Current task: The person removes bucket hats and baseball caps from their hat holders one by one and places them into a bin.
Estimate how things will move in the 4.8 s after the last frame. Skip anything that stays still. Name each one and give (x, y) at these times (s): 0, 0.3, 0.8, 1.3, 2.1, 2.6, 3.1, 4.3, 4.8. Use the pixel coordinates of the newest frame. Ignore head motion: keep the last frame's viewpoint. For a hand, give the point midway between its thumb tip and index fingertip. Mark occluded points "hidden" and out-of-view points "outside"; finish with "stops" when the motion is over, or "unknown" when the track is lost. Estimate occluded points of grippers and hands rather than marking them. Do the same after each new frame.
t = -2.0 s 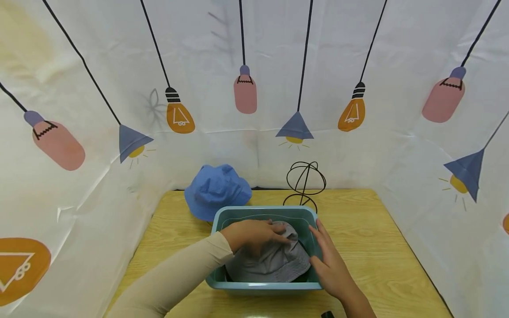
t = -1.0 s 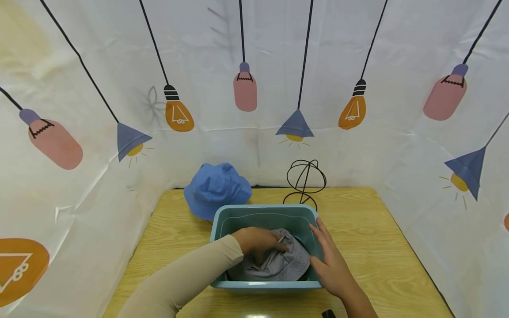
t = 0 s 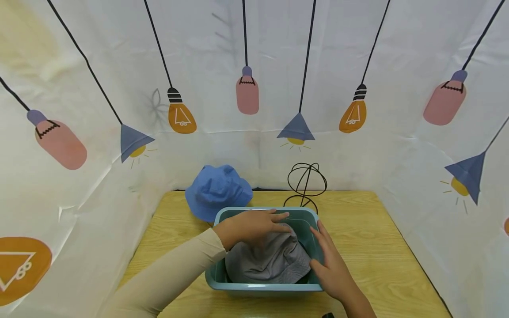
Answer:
blue bucket hat: (218, 191) (218, 191) (218, 191) (218, 191) (218, 191) (218, 191) (228, 188) stops
left hand: (279, 244) (276, 230) (262, 205) (245, 189) (227, 181) (226, 181) (224, 179) (219, 173) (215, 172)

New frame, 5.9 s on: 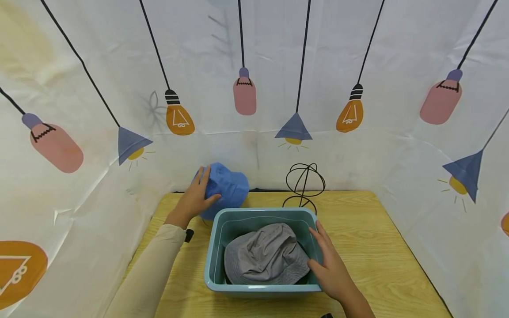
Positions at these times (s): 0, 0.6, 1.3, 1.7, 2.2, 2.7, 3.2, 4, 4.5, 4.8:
blue bucket hat: (224, 189) (220, 190) (217, 181) (217, 176) (221, 174) (228, 172) (240, 181) (260, 210) (268, 229) (270, 237)
left hand: (213, 182) (204, 177) (205, 160) (206, 154) (210, 151) (215, 147) (229, 156) (254, 182) (265, 197) (269, 204)

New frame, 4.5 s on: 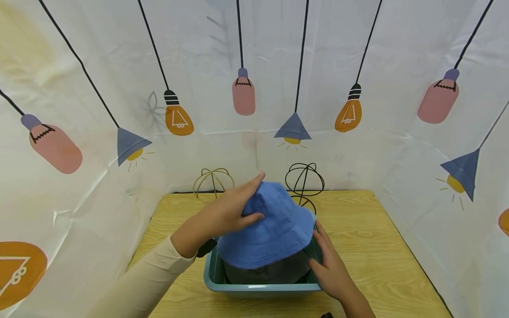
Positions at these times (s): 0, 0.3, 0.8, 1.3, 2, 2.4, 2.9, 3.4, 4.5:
blue bucket hat: (268, 228) (269, 236) (270, 240) (266, 240) (265, 243) (265, 245) (267, 252) (268, 254) (271, 258)
left hand: (265, 196) (269, 204) (269, 210) (270, 225) (271, 218) (276, 239) (279, 255) (279, 258) (279, 263)

